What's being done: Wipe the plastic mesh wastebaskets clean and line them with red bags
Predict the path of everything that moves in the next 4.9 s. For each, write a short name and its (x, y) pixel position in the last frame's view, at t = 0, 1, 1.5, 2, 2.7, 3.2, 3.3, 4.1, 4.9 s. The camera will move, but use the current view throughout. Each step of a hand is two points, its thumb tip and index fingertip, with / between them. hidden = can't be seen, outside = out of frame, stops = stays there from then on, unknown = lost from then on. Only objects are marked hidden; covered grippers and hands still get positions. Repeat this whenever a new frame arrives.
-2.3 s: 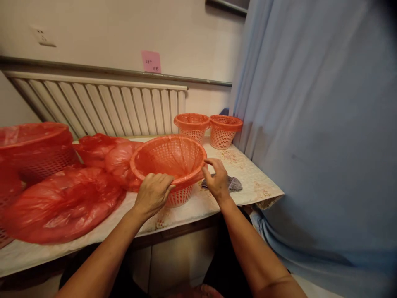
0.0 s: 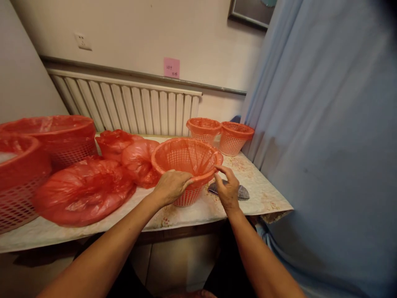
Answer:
left hand: (194, 180)/(191, 182) (192, 181)/(189, 182) (193, 181)/(191, 179) (191, 182)/(188, 183) (190, 183)/(188, 183) (178, 179)/(178, 180) (181, 180)/(183, 179) (189, 181)/(186, 181) (187, 184)/(184, 183)
right hand: (215, 174)/(216, 169) (205, 180)/(209, 176) (205, 183)/(210, 182) (216, 174)/(216, 173) (221, 173)/(223, 173) (195, 182)/(197, 182) (190, 181)/(193, 182) (230, 173)/(231, 172) (222, 175)/(224, 173)

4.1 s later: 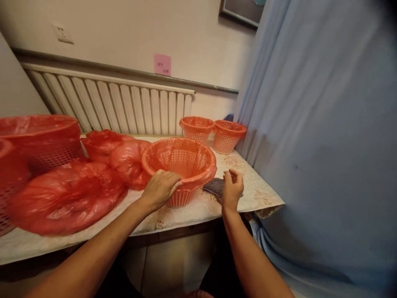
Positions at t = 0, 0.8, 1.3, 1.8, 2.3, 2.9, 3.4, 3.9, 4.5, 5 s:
mesh wastebasket lined with red bag: (179, 169) (177, 169) (179, 169) (181, 168) (179, 169) (179, 170) (176, 169) (208, 148) (242, 152) (243, 153)
left hand: (182, 183)/(179, 183) (180, 185)/(176, 185) (171, 182)/(172, 180) (173, 183)/(174, 181) (168, 182)/(168, 182) (164, 180)/(163, 182) (141, 181)/(139, 168) (159, 203)/(157, 199) (160, 205)/(159, 199) (159, 207)/(158, 200)
right hand: (223, 173)/(224, 171) (215, 174)/(217, 173) (190, 183)/(195, 182) (191, 184)/(198, 182) (191, 183)/(198, 181) (194, 182)/(199, 180) (194, 177)/(196, 181) (224, 155)/(225, 161) (250, 155)/(251, 157) (252, 152)/(252, 154)

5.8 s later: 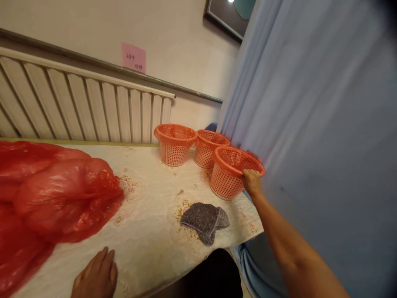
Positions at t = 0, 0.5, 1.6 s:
right hand: (243, 174)/(244, 177) (242, 172)/(243, 175) (234, 179)/(235, 169)

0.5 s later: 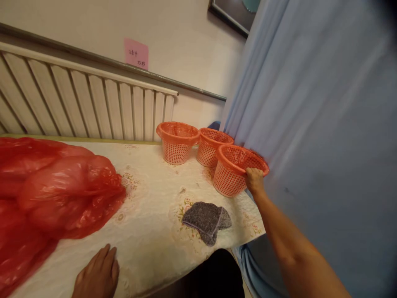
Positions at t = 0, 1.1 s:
right hand: (246, 172)/(246, 175) (237, 179)/(238, 168)

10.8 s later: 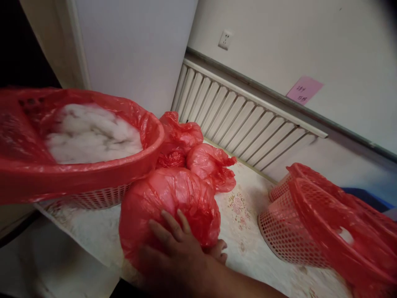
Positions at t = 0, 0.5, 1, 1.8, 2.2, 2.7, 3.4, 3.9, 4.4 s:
pink mesh wastebasket: (307, 232) (307, 232) (307, 232) (334, 269) outside outside outside outside outside
red liner bag with white stuffing: (335, 228) (335, 228) (335, 228) (353, 259) outside outside outside outside outside
large puffy red plastic bag: (169, 215) (177, 211) (181, 220) stops
right hand: (155, 263)/(149, 231) (164, 242)/(154, 229) (275, 238)/(277, 215) outside outside outside outside outside outside

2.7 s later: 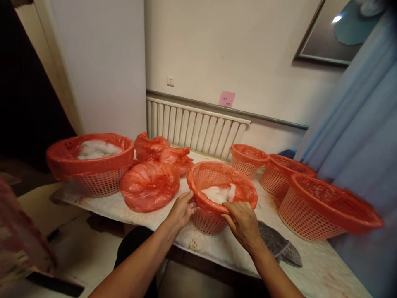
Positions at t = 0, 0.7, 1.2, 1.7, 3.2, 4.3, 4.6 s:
left hand: (193, 190)/(195, 192) (199, 180)/(194, 185) (208, 184)/(208, 178) (215, 199)/(217, 203) (205, 179)/(208, 174) (197, 177)/(205, 169) (194, 163)/(194, 166)
right hand: (222, 213)/(223, 205) (221, 214)/(222, 204) (221, 214)/(221, 202) (225, 213)/(220, 204) (256, 195)/(254, 199) unknown

